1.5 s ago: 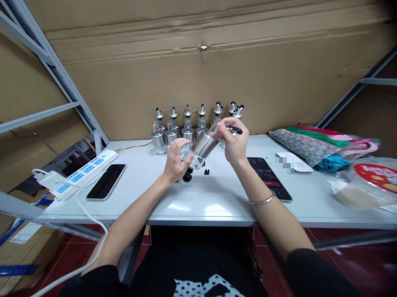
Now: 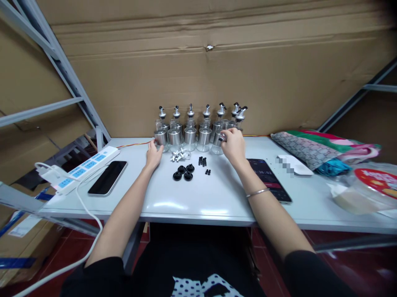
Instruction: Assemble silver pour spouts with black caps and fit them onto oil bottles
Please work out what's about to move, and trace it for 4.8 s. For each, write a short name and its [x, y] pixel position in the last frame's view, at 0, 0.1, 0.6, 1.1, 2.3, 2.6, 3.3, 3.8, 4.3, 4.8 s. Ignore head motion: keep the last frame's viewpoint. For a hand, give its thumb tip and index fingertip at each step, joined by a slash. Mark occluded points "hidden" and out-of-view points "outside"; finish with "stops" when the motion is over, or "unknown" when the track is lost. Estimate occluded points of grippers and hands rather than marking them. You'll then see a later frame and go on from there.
silver pour spout with black stopper: [222, 138] [222, 138] [234, 136] [231, 138] [191, 157] [191, 157] [187, 156] [184, 154] stops
small black plastic tube: hidden hidden hidden hidden hidden hidden [203, 150] [213, 161] [211, 163] [207, 162]
left hand: [162, 146]/[157, 139] [163, 146]/[157, 139] [164, 147]/[155, 139] [165, 147]/[155, 139] [195, 160]/[195, 151] [193, 160]/[190, 161] [191, 155]/[185, 161] [187, 154]/[182, 158] stops
right hand: [225, 140]/[219, 134] [224, 142]/[218, 134] [229, 137]/[240, 126] [225, 138]/[233, 128] [187, 155]/[187, 156] [185, 155]/[194, 156] [203, 144]/[202, 147] [217, 159]/[214, 159] [210, 160]/[211, 161] [207, 156]/[208, 158]

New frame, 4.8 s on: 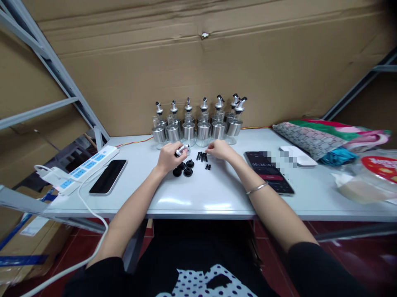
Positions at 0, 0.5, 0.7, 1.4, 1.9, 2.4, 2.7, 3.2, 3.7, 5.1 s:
left hand: [185, 150]/[181, 154] [186, 150]/[182, 155] [186, 150]/[182, 155] [186, 151]/[182, 155] [187, 151]/[182, 155] [187, 151]/[183, 155] [187, 151]/[183, 155] [188, 151]/[183, 154] [189, 153]/[187, 156] [190, 150]/[189, 149]
right hand: [207, 151]/[208, 153] [201, 155]/[201, 154] [202, 154]/[201, 153] [200, 154]/[198, 154] [202, 153]/[200, 154] [201, 152]/[201, 153] [202, 152]/[202, 154] [191, 145]/[190, 149] [191, 151]/[189, 151] [191, 150]/[190, 151]

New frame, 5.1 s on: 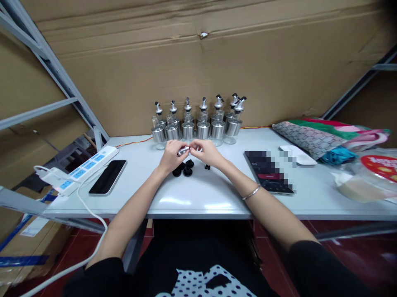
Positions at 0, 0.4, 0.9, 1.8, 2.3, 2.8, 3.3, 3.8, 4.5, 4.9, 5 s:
small black spout cap: hidden hidden hidden hidden [204, 160] [205, 165] [205, 166] stops
left hand: [189, 150]/[188, 149] [187, 151]/[188, 149] [188, 153]/[190, 151] [188, 151]/[188, 152] [190, 152]/[189, 154] [190, 153]/[189, 154] [190, 153]/[189, 155] [190, 154]/[189, 154] [188, 146]/[190, 139] [185, 144]/[185, 140] [184, 144]/[186, 142]
right hand: [190, 150]/[189, 151] [190, 150]/[188, 151] [191, 152]/[188, 153] [189, 151]/[187, 154] [206, 161]/[205, 163] [207, 163]/[207, 166] [203, 167]/[208, 167] [200, 169]/[207, 168] [189, 145]/[185, 142] [188, 142]/[191, 147] [188, 141]/[192, 149]

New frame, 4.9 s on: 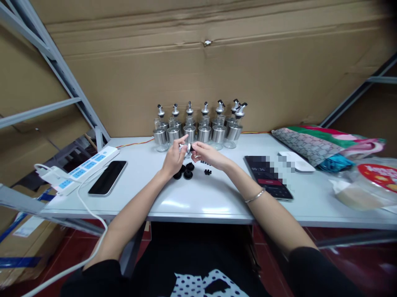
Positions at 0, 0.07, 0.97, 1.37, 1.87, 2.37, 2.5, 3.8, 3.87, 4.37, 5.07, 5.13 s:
silver pour spout with black stopper: [188, 148] [188, 148] [190, 150] [187, 149] [188, 148] [188, 147] [188, 148] [189, 152] [189, 153] [187, 154] [180, 153] [180, 152]
left hand: [186, 147]/[186, 143] [185, 147]/[187, 144] [194, 155]/[192, 144] [192, 154]/[190, 143] [194, 153]/[191, 144] [192, 153]/[190, 144] [192, 154]/[190, 144] [194, 157]/[191, 149] [194, 158]/[191, 149] [192, 162]/[187, 153] [185, 162]/[180, 153] [185, 160]/[180, 153]
right hand: [190, 145]/[192, 150] [189, 144]/[193, 151] [189, 140]/[196, 154] [188, 148]/[191, 151] [189, 149]/[191, 147] [190, 151]/[190, 149] [191, 152]/[190, 150] [192, 154]/[193, 151] [192, 155]/[192, 152] [191, 157]/[192, 157] [184, 157]/[184, 162] [184, 157]/[185, 161]

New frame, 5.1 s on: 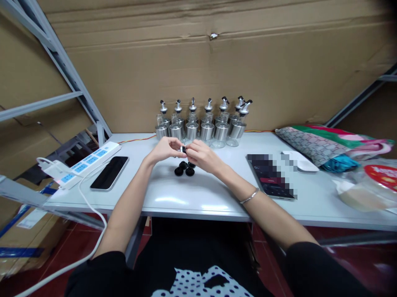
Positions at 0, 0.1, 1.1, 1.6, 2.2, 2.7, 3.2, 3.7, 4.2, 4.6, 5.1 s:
silver pour spout with black stopper: [183, 149] [182, 149] [192, 145] [197, 147] [201, 150] [197, 150] [195, 144] [187, 143] stops
left hand: [187, 159]/[183, 150] [188, 157]/[183, 149] [193, 148]/[192, 144] [196, 149]/[196, 146] [200, 153]/[191, 160] [196, 144]/[182, 156] [194, 139]/[193, 151] [187, 134]/[179, 152] [186, 133]/[176, 151] [187, 140]/[185, 150] [187, 140]/[181, 152]
right hand: [187, 154]/[187, 159] [187, 153]/[187, 158] [191, 150]/[196, 144] [199, 132]/[198, 148] [205, 134]/[209, 153] [199, 145]/[204, 153] [199, 138]/[201, 143] [192, 145]/[192, 145] [192, 147]/[191, 142] [194, 138]/[196, 140] [193, 144]/[193, 142]

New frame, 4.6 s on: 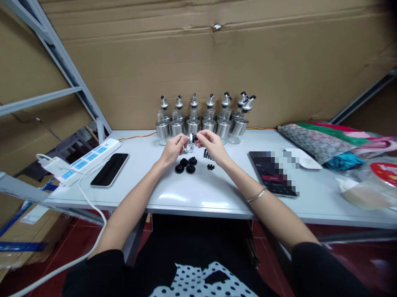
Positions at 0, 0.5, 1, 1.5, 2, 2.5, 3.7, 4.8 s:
right hand: [195, 135]/[197, 137] [194, 140]/[195, 139] [196, 142]/[193, 144] [195, 141]/[194, 140] [193, 143]/[192, 140] [195, 143]/[192, 142] [195, 141]/[197, 140] [192, 140]/[194, 147]

